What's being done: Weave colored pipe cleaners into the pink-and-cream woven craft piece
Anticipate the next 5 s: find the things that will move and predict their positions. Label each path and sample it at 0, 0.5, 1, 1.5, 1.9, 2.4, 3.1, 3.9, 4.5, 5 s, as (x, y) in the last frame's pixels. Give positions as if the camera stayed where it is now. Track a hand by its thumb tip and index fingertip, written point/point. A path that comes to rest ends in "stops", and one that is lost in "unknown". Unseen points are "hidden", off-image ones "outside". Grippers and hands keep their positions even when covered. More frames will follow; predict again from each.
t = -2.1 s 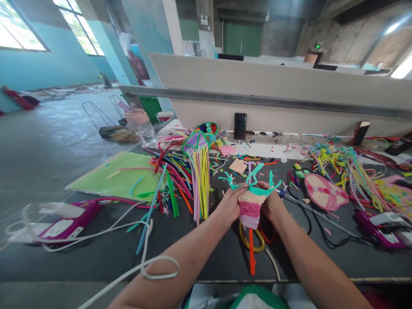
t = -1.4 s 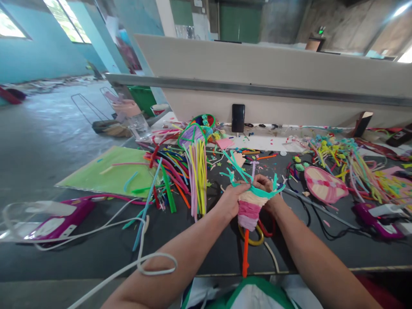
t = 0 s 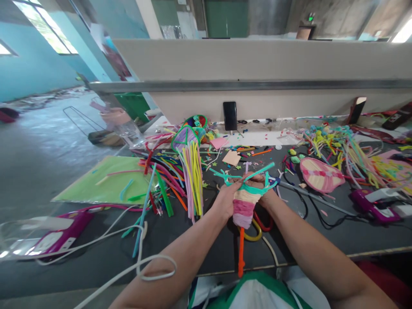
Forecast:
pink-and-cream woven pipe cleaner craft piece: (244, 205) (244, 205) (243, 204) (244, 203) (242, 203) (247, 203) (246, 202) (246, 198) (245, 195) (242, 199)
left hand: (246, 182)/(244, 181) (244, 180)/(243, 178) (244, 180)/(237, 181) (244, 180)/(241, 180) (243, 179)/(240, 179) (244, 180)/(239, 181) (240, 181)/(240, 170) (240, 184)/(239, 171) (238, 179)/(235, 173) (238, 179)/(234, 177)
right hand: (245, 183)/(246, 179) (247, 181)/(248, 180) (248, 178)/(250, 179) (248, 176)/(250, 179) (245, 180)/(247, 181) (246, 178)/(249, 181) (245, 181)/(241, 177) (252, 175)/(253, 175) unknown

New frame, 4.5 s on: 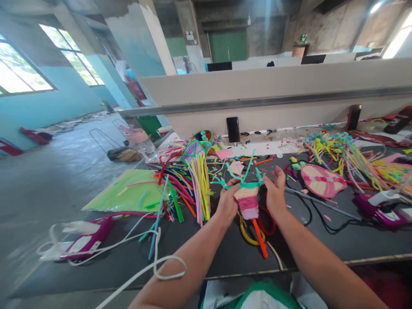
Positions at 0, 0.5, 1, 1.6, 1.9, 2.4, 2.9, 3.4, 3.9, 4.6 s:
pink-and-cream woven pipe cleaner craft piece: (248, 200) (245, 203) (253, 198) (255, 198) (258, 198) (257, 199) (258, 199) (260, 198) (258, 201) (250, 204)
left hand: (241, 185)/(238, 180) (241, 185)/(237, 183) (242, 184)/(242, 185) (253, 180)/(254, 180) (252, 185)/(259, 179) (257, 173)/(258, 174) (246, 180)/(246, 182) (236, 178)/(234, 180) (249, 183)/(249, 184) (246, 182)/(246, 182)

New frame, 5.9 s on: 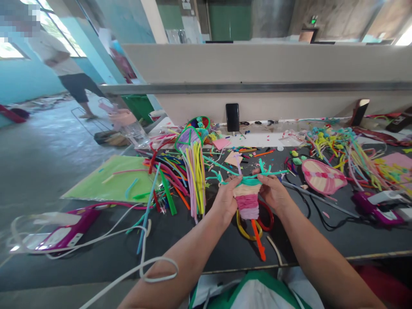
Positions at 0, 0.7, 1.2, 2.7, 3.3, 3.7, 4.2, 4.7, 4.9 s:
left hand: (244, 176)/(241, 177) (242, 176)/(237, 179) (241, 175)/(238, 177) (262, 174)/(257, 170) (261, 176)/(256, 181) (261, 178)/(256, 181) (263, 176)/(258, 179) (257, 182)/(254, 181) (256, 183)/(254, 182)
right hand: (259, 177)/(257, 172) (262, 173)/(259, 176) (262, 175)/(259, 174) (265, 174)/(262, 172) (265, 172)/(260, 171) (265, 170)/(263, 171) (261, 174)/(261, 170) (259, 176)/(259, 172) (258, 176)/(257, 173)

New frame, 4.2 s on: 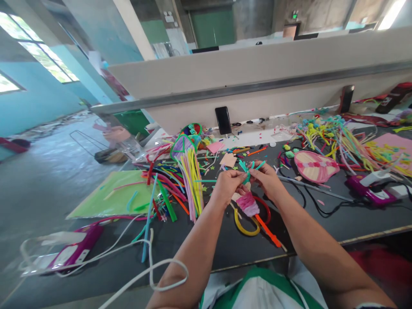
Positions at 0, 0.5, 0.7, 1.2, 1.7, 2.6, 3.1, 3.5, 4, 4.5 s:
left hand: (252, 172)/(249, 176) (249, 179)/(246, 179) (248, 181)/(246, 180) (246, 177)/(245, 177) (245, 176)/(244, 176) (247, 176)/(245, 178) (250, 179)/(248, 180) (251, 177)/(247, 180) (246, 176)/(245, 177) (243, 179)/(248, 175)
right hand: (250, 171)/(251, 168) (249, 173)/(249, 170) (248, 174)/(248, 170) (248, 171)/(253, 173) (248, 173)/(250, 172) (247, 174)/(249, 174) (248, 177)/(251, 176) (247, 175)/(251, 174) (248, 173)/(247, 176) (244, 176)/(242, 177)

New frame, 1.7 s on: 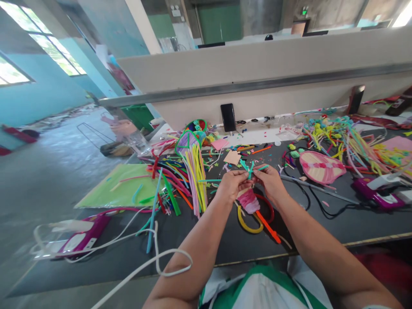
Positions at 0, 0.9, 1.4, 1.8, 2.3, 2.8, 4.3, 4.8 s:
right hand: (253, 171)/(255, 170) (252, 172)/(253, 172) (253, 175)/(256, 174) (252, 172)/(256, 172) (253, 171)/(252, 173) (249, 174)/(247, 174) (251, 173)/(250, 176) (248, 177)/(246, 181)

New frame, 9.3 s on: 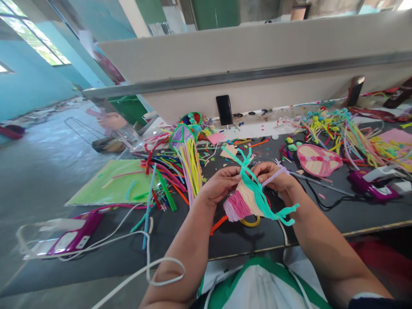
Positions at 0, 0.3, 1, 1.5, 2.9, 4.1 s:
right hand: (259, 181)/(255, 178) (256, 185)/(254, 181) (253, 185)/(252, 182) (253, 186)/(252, 184) (255, 184)/(244, 163) (252, 185)/(242, 165)

